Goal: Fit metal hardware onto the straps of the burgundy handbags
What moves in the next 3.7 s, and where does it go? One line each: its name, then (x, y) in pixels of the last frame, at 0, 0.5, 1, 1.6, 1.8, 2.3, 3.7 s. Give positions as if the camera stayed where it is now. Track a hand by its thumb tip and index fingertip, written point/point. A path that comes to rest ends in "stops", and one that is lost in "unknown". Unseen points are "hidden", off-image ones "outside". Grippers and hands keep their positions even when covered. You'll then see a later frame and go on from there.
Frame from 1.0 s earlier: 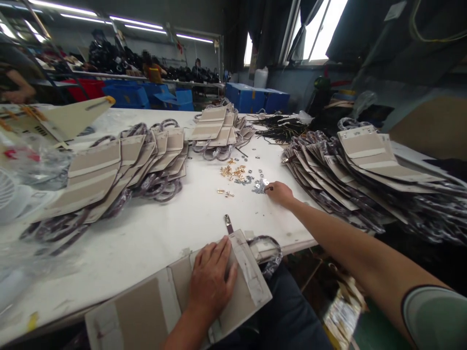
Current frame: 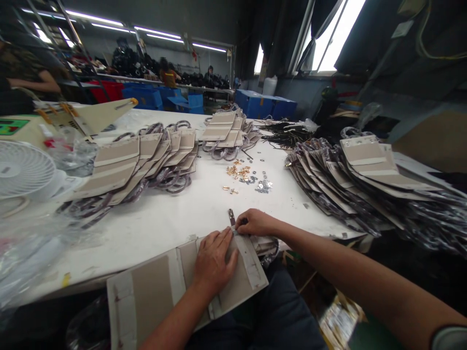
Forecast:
small hand tool with worn handle: (243, 222) (241, 222) (248, 224) (250, 219) (264, 212) (250, 217) (247, 220)
left hand: (233, 250)/(234, 231) (233, 246)/(234, 229) (234, 235)/(237, 232) (234, 236)/(238, 233) (235, 235)/(238, 232) (235, 235)/(237, 232) (231, 229)/(228, 231)
right hand: (242, 231)/(236, 232) (240, 230)/(236, 231) (245, 232)/(239, 231) (245, 227)/(243, 226) (250, 193)/(255, 203) (257, 189)/(261, 203) (238, 204)/(247, 221)

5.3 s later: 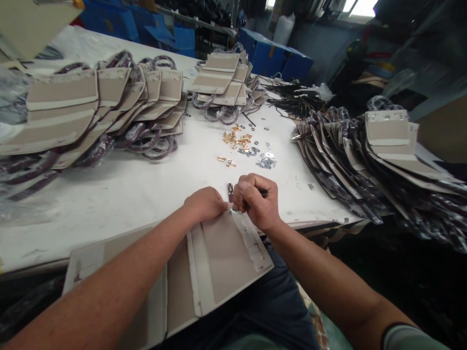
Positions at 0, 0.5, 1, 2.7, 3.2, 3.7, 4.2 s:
small hand tool with worn handle: (252, 199) (220, 200) (243, 197) (244, 195) (250, 206) stops
right hand: (240, 182)/(248, 204) (204, 206)/(221, 210) (231, 183)/(244, 199) (233, 183)/(245, 198) (243, 213)/(241, 204) stops

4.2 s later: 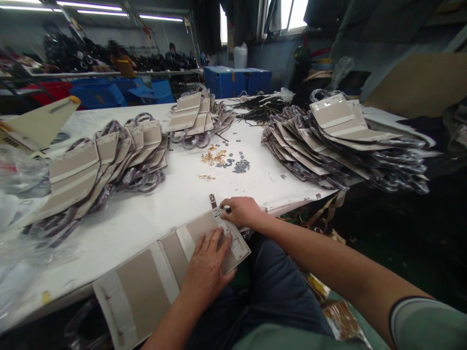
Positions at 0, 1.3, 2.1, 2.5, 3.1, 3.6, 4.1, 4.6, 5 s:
beige-lined handbag panel with burgundy handles: (176, 269) (177, 266) (185, 259) (185, 259) (184, 259) (184, 261) (184, 263) (181, 266) (178, 271)
small hand tool with worn handle: (227, 209) (234, 214) (233, 214) (234, 214) (234, 215) (235, 215) (234, 216) (235, 218) (234, 222)
left hand: (231, 265)/(232, 236) (225, 245)/(222, 243) (231, 232)/(228, 240) (230, 231)/(228, 238) (230, 232)/(226, 239) (229, 233)/(226, 243) (225, 237)/(223, 245) (233, 261)/(231, 236) (232, 265)/(230, 238)
right hand: (222, 216)/(221, 208) (229, 226)/(223, 210) (231, 224)/(224, 209) (232, 223)/(224, 209) (232, 223)/(224, 209) (232, 226)/(224, 209) (233, 226)/(225, 209) (231, 228)/(223, 210) (228, 233)/(223, 211)

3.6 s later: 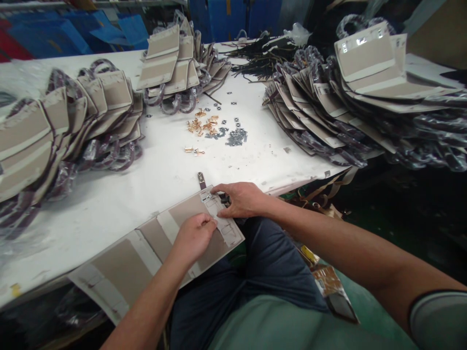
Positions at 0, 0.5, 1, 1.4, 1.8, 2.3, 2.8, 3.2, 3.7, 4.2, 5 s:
beige-lined handbag panel with burgundy handles: (162, 257) (164, 258) (159, 262) (157, 266) (156, 266) (157, 271) (154, 269) (151, 261) (149, 257) (150, 251) (151, 237)
small hand tool with worn handle: (225, 199) (224, 201) (225, 203) (224, 208) (224, 217) (226, 214) (227, 215) (227, 219) (225, 222) (234, 179) (236, 137)
left hand: (217, 221)/(215, 232) (214, 225)/(212, 232) (224, 250)/(220, 224) (223, 254)/(219, 226) (222, 254)/(220, 226) (220, 256)/(218, 227) (218, 254)/(218, 227) (214, 251)/(215, 227) (213, 248)/(216, 225) (220, 254)/(216, 227) (193, 239)/(215, 224)
right hand: (221, 212)/(213, 192) (223, 213)/(213, 192) (220, 215)/(211, 193) (216, 222)/(210, 195) (216, 221)/(211, 199) (217, 223)/(210, 199) (217, 224)/(211, 201) (216, 221)/(217, 211) (217, 220)/(223, 218) (223, 181)/(224, 179) (234, 145)/(232, 142)

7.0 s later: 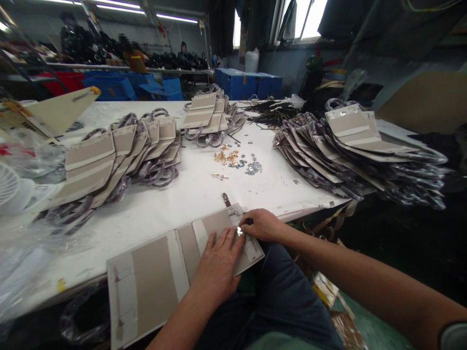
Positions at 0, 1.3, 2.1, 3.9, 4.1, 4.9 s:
beige-lined handbag panel with burgundy handles: (190, 266) (189, 260) (190, 266) (270, 307) hidden (278, 241)
small hand tool with worn handle: (249, 222) (241, 211) (231, 216) hidden hidden hidden
small silver backing plate: (233, 212) hidden hidden hidden hidden (241, 266)
small silver backing plate: (239, 231) (242, 234) (242, 234) (258, 246) (250, 243) (237, 239)
left hand: (235, 270)/(243, 234) (238, 268)/(245, 235) (235, 272)/(243, 237) (256, 270)/(242, 195) (302, 292)/(296, 223) (239, 248)/(238, 244)
right hand: (243, 226)/(239, 228) (230, 198)/(237, 216) (215, 210)/(230, 224) (325, 281)/(307, 275) outside/(446, 323) (228, 230)/(228, 222)

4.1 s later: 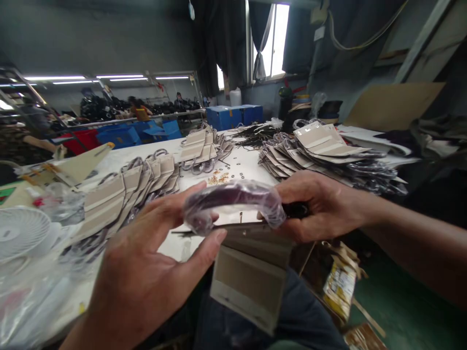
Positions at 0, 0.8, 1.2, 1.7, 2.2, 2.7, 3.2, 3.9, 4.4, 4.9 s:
beige-lined handbag panel with burgundy handles: (250, 267) (261, 242) (261, 234) stops
small hand tool with worn handle: hidden hidden (225, 210) (233, 225) (216, 219) (218, 222) (235, 215) (250, 221) (258, 224) (256, 225)
small silver backing plate: hidden (233, 269) (233, 262) (233, 260) (234, 259) (235, 261) (234, 260) (231, 256) stops
left hand: (217, 233)/(209, 203) (230, 253)/(232, 252) (230, 248)/(231, 247) (230, 243)/(232, 245) (229, 244)/(232, 246) (229, 244)/(231, 246) (230, 246)/(231, 246) (211, 240)/(199, 230) (226, 238)/(223, 224) (226, 234)/(224, 223)
right hand: (279, 235)/(275, 235) (220, 239)/(220, 232) (215, 199)/(225, 210) (237, 204)/(242, 215) (202, 216)/(215, 226) (207, 218)/(221, 228) (223, 214)/(232, 223) (231, 220)/(230, 222) (231, 223)/(233, 225) (230, 227)/(230, 226)

